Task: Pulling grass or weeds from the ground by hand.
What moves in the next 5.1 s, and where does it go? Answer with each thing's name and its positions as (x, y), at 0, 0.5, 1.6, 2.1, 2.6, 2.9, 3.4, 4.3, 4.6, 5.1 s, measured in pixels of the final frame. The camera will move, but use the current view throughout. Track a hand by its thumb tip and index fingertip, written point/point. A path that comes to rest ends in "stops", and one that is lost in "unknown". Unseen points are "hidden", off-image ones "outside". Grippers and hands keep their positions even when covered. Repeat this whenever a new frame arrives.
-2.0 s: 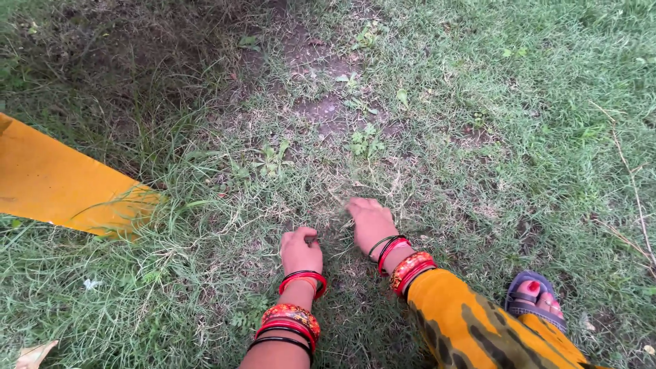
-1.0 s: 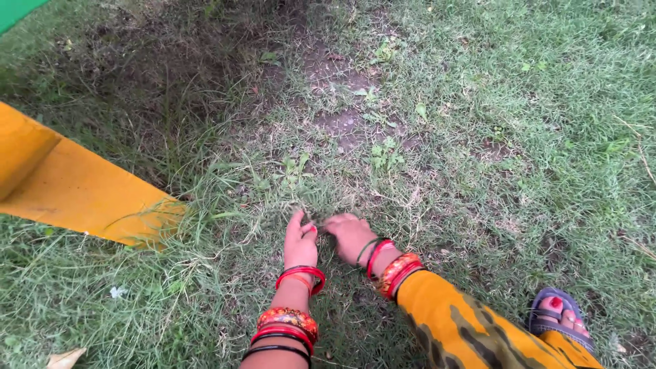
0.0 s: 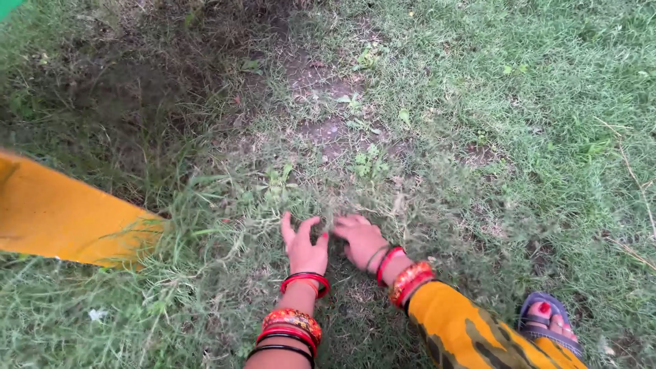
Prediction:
left hand: (325, 237)/(317, 220) (302, 243)/(303, 235) (309, 251)/(305, 238) (325, 253)/(321, 235) (324, 261)/(324, 241) (317, 255)/(316, 249) (310, 257)/(317, 248) (319, 260)/(327, 250) stops
right hand: (351, 246)/(330, 226) (349, 235)/(341, 232) (356, 221)/(352, 222) (344, 246)/(337, 240) (348, 244)/(342, 239) (362, 232)/(357, 231) (364, 248)/(366, 248) (342, 239)/(338, 236) (344, 227)/(340, 228) (350, 247)/(342, 251)

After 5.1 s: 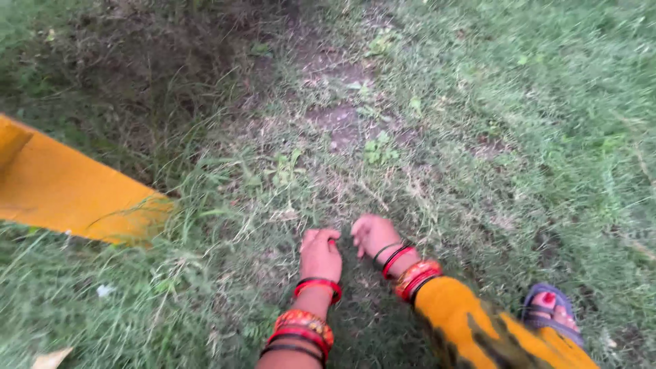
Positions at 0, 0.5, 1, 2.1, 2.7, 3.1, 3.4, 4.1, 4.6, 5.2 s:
tuft of dry grass: hidden hidden (381, 195) (382, 180) (405, 187) (420, 183) hidden hidden hidden hidden
left hand: (330, 241)/(336, 234) (323, 241)/(327, 222) (327, 241)/(331, 224) (332, 234)/(341, 212) (337, 243)/(351, 236) (341, 247)/(348, 236) (349, 247)/(354, 232) (345, 247)/(350, 233) stops
right hand: (361, 234)/(353, 237) (355, 245)/(357, 233) (375, 209)/(371, 208) (374, 205)/(372, 190) (404, 199)/(403, 199) (419, 197)/(418, 184) (381, 213)/(371, 186) (390, 189)/(389, 172) (372, 196)/(368, 195) (438, 187)/(451, 178)

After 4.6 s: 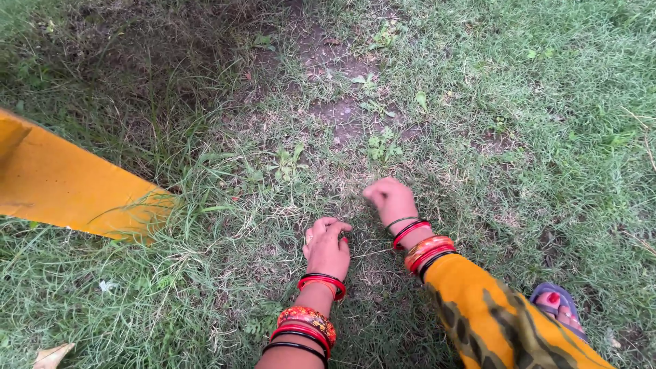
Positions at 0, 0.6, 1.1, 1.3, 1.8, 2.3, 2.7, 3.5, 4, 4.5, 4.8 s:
left hand: (345, 243)/(350, 231) (343, 243)/(348, 231) (343, 244)/(348, 230) (343, 244)/(349, 231) (337, 244)/(335, 228) (320, 237)/(313, 213) (323, 235)/(325, 225) (309, 237)/(319, 235) (311, 234)/(322, 232) (307, 234)/(315, 228) (321, 238)/(314, 211)
right hand: (371, 194)/(367, 193) (438, 185)/(451, 176) (361, 214)/(355, 196) (369, 210)/(362, 206) (355, 228)/(350, 216) (345, 226)/(337, 216) (342, 228)/(335, 204) (332, 212)/(321, 208) (332, 194)/(328, 195) (344, 212)/(339, 211) (334, 208)/(332, 211)

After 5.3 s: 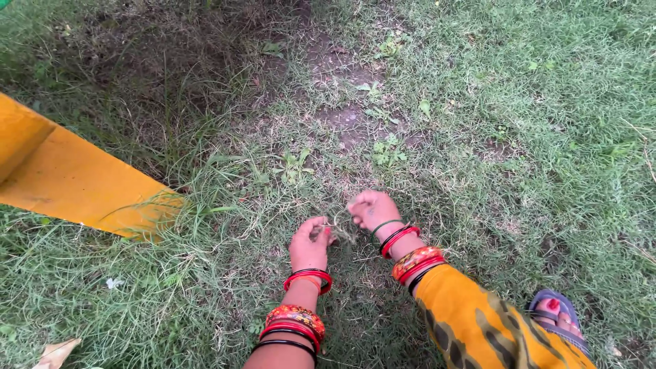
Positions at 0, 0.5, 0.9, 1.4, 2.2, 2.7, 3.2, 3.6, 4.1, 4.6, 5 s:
small bunch of grass and roots: (328, 230) (309, 231) (314, 236) (316, 236) (311, 235) (310, 234) (311, 235) (314, 227) (305, 223) (330, 219) (340, 215)
left hand: (328, 229)/(327, 220) (313, 233)/(317, 222) (316, 236)/(320, 223) (316, 239)/(309, 223) (315, 234)/(319, 227) (316, 235)/(319, 227) (316, 236)/(320, 226) (317, 231)/(320, 224) (305, 230)/(303, 214) (335, 227)/(335, 208) (339, 225)/(336, 209)
right hand: (349, 207)/(349, 209) (358, 206)/(354, 193) (344, 223)/(343, 213) (334, 231)/(335, 229) (337, 212)/(332, 202) (341, 203)/(335, 204) (343, 203)/(337, 203) (343, 210)/(336, 215) (332, 250)/(329, 246) (338, 214)/(334, 212) (334, 218)/(330, 205)

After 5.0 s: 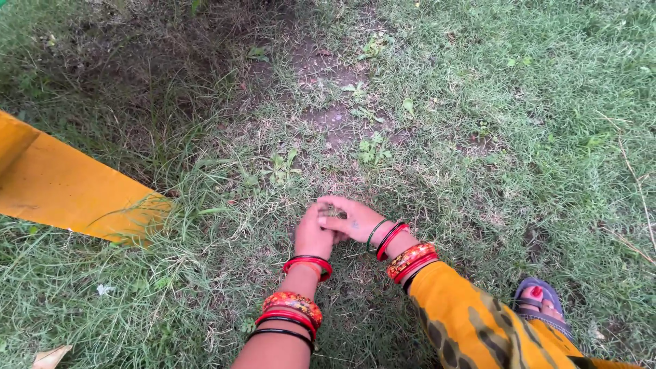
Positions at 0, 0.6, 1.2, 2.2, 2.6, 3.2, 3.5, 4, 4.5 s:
small bunch of grass and roots: (328, 214) (416, 173) hidden hidden hidden hidden hidden hidden hidden
thin dry grass stem: hidden hidden hidden (355, 220) (408, 167) (411, 194) stops
left hand: (328, 224)/(324, 208) (318, 234)/(318, 223) (351, 261)/(350, 255) (320, 250)/(315, 248) (311, 247)/(313, 243) (313, 243)/(326, 229) (315, 238)/(322, 228) (317, 228)/(324, 216) (321, 223)/(322, 210)
right hand: (322, 217)/(318, 205) (398, 173)/(435, 153) (356, 222)/(352, 215) (354, 217)/(352, 216) (408, 167)/(411, 161) (344, 222)/(347, 218) (355, 211)/(350, 209) (345, 221)/(341, 222) (371, 183)/(370, 171)

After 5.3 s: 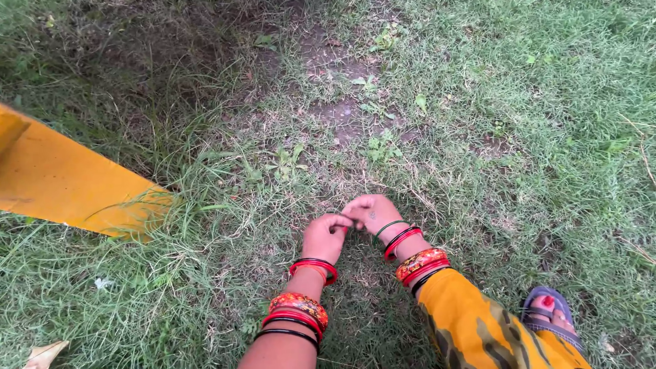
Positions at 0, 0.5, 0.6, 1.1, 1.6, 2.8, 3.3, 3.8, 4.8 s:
left hand: (344, 227)/(349, 224) (332, 243)/(330, 218) (330, 242)/(331, 218) (324, 242)/(331, 225) (323, 240)/(329, 222) (316, 235)/(315, 212) (314, 233)/(304, 213) (307, 235)/(315, 221) (330, 237)/(328, 233)
right hand: (348, 213)/(345, 216) (385, 168)/(381, 163) (366, 186)/(361, 180) (345, 223)/(333, 202) (351, 212)/(340, 208) (384, 173)/(374, 172) (379, 185)/(371, 174) (339, 259)/(327, 245) (357, 191)/(351, 191)

